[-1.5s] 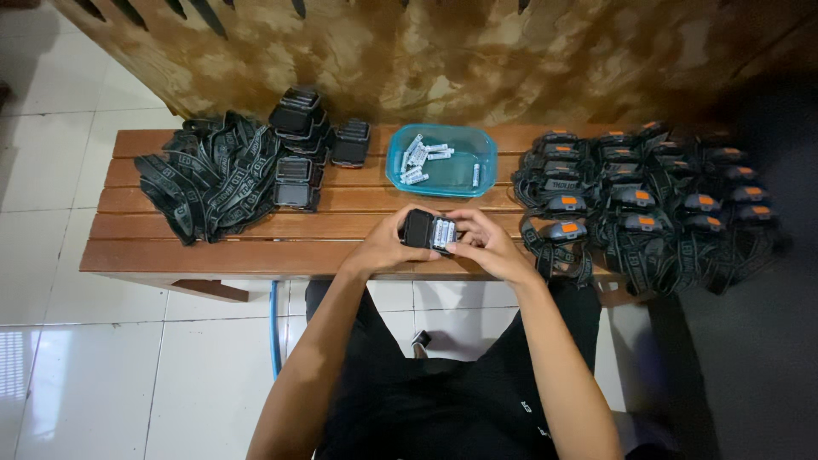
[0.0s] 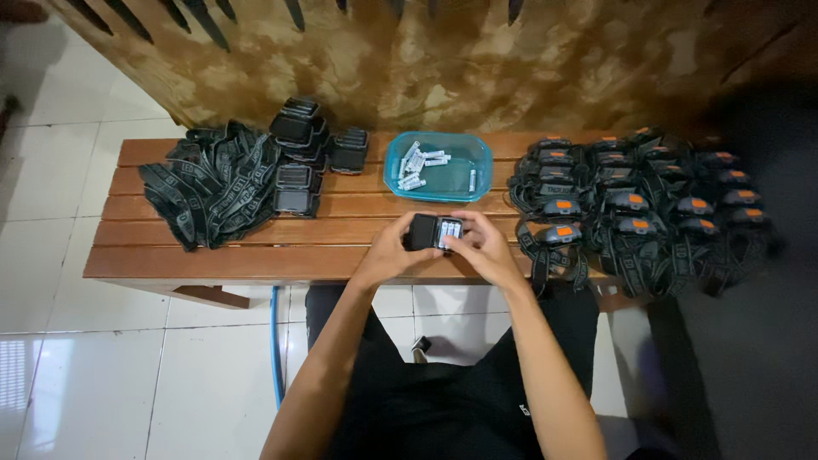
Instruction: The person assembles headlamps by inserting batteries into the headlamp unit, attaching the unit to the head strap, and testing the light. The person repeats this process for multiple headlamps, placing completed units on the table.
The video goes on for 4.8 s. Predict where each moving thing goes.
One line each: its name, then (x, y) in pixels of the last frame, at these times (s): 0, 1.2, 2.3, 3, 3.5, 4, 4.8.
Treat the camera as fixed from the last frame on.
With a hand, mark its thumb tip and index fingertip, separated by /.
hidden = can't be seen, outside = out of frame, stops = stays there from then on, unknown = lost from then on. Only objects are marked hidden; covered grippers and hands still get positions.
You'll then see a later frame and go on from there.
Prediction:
black headlamp unit with orange button: (435, 233) (439, 232) (442, 234) (437, 236) (437, 234) (445, 230) (457, 236)
left hand: (442, 256)/(438, 214) (445, 240)/(433, 213) (439, 230)/(439, 216) (438, 234)/(438, 218) (441, 239)/(438, 218) (449, 241)/(445, 214) (448, 246)/(442, 212)
right hand: (444, 241)/(451, 212) (448, 245)/(453, 212) (442, 249)/(446, 219) (442, 247)/(443, 220) (442, 246)/(443, 220) (452, 237)/(452, 219) (464, 224)/(461, 216)

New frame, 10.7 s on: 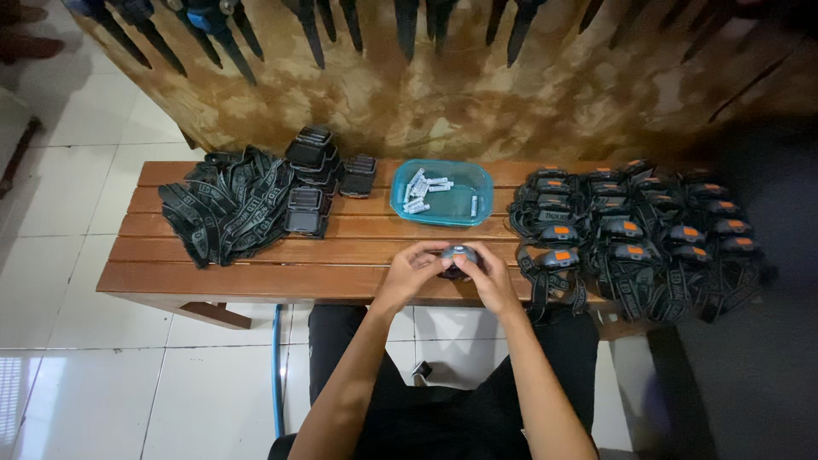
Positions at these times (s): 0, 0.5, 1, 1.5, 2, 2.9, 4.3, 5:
black headlamp unit with orange button: (458, 259) (459, 260) (458, 259) (459, 261) (452, 256) (447, 253) (443, 242) (448, 249)
black head strap with lettering: hidden hidden hidden hidden hidden hidden (233, 205) (447, 287)
left hand: (451, 262)/(448, 240) (452, 264)/(448, 242) (451, 265)/(446, 243) (453, 265)/(449, 243) (440, 247)/(443, 241) (437, 246)/(440, 237) (253, 209)/(243, 210) (433, 261)/(441, 251)
right hand: (456, 259)/(456, 249) (457, 260)/(456, 249) (457, 259)/(458, 248) (457, 260)/(457, 251) (455, 262)/(461, 240) (450, 270)/(461, 241) (453, 260)/(470, 235) (474, 289)/(477, 232)

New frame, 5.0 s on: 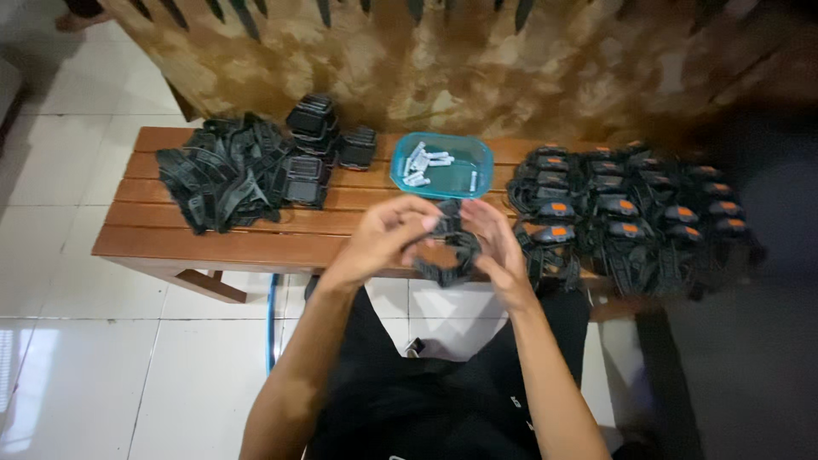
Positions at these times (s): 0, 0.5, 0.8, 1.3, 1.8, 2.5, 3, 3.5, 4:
black head strap with lettering: (444, 250) (462, 271) (458, 266) (465, 292) (460, 299) (471, 291) (452, 303) (453, 306) (459, 307)
left hand: (431, 223)/(439, 214) (437, 250)/(443, 237) (413, 265)/(403, 242) (449, 317)/(445, 263) (451, 306)/(462, 276) (422, 288)/(424, 257) (413, 281)/(419, 255) (418, 276)/(436, 270) (425, 280)/(438, 280)
right hand: (471, 252)/(475, 199) (527, 278)/(508, 241) (504, 294)/(510, 248) (502, 286)/(510, 256) (491, 314)/(490, 285) (556, 302)/(566, 311) (500, 316)/(484, 278) (492, 309)/(497, 302) (459, 339)/(460, 328)

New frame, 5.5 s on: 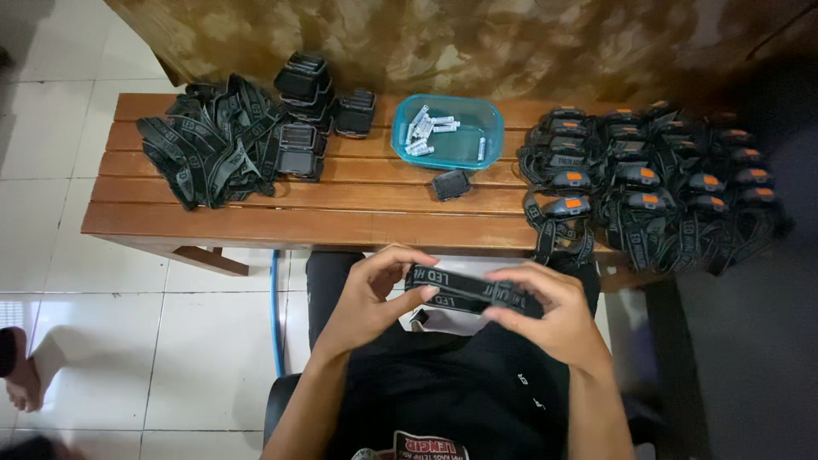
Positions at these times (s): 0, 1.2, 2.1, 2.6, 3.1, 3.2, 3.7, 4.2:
black head strap with lettering: (468, 291) (460, 271) (463, 312) (458, 296) (460, 290) (460, 291) (464, 279) (441, 255)
left hand: (435, 296)/(435, 262) (416, 265)/(401, 247) (457, 272)/(466, 268) (445, 265)/(458, 252) (458, 278)/(467, 261) (456, 277)/(468, 258) (459, 301)/(458, 259) (395, 233)/(390, 218)
right hand: (483, 313)/(486, 278) (531, 258)/(523, 236) (480, 276)/(469, 246) (453, 305)/(464, 292) (481, 276)/(487, 256) (485, 272)/(485, 268) (478, 276)/(480, 246) (497, 285)/(484, 260)

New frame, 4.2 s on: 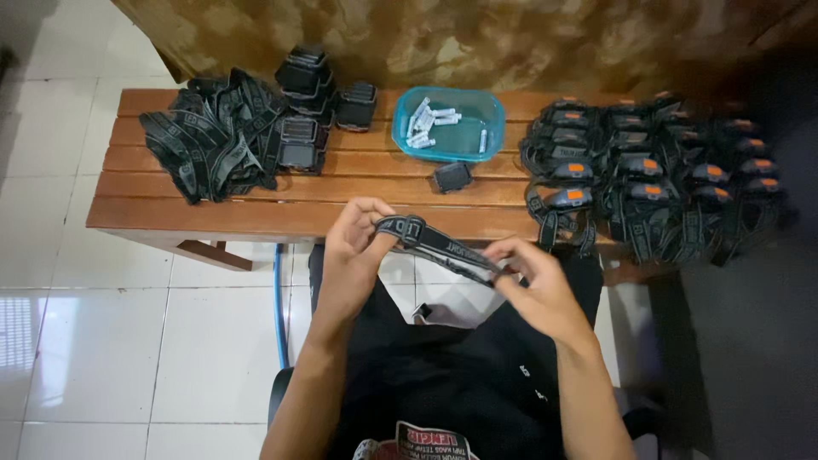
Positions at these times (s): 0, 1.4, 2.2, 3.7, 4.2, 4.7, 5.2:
black headlamp unit with orange button: (451, 176) (451, 176) (457, 176) (433, 184) (433, 186) (435, 190) (438, 194)
black head strap with lettering: (441, 249) (456, 244) (454, 205) (448, 214) stops
left hand: (395, 227)/(390, 212) (426, 224)/(423, 216) (446, 180)/(449, 168) (436, 196)/(431, 163) (436, 197)/(431, 165) (436, 187)/(441, 180) (430, 175)/(440, 195)
right hand: (497, 279)/(485, 254) (488, 233)/(486, 219) (458, 185)/(472, 173) (454, 199)/(455, 196) (458, 197)/(457, 199) (462, 192)/(460, 193) (465, 188)/(466, 188)

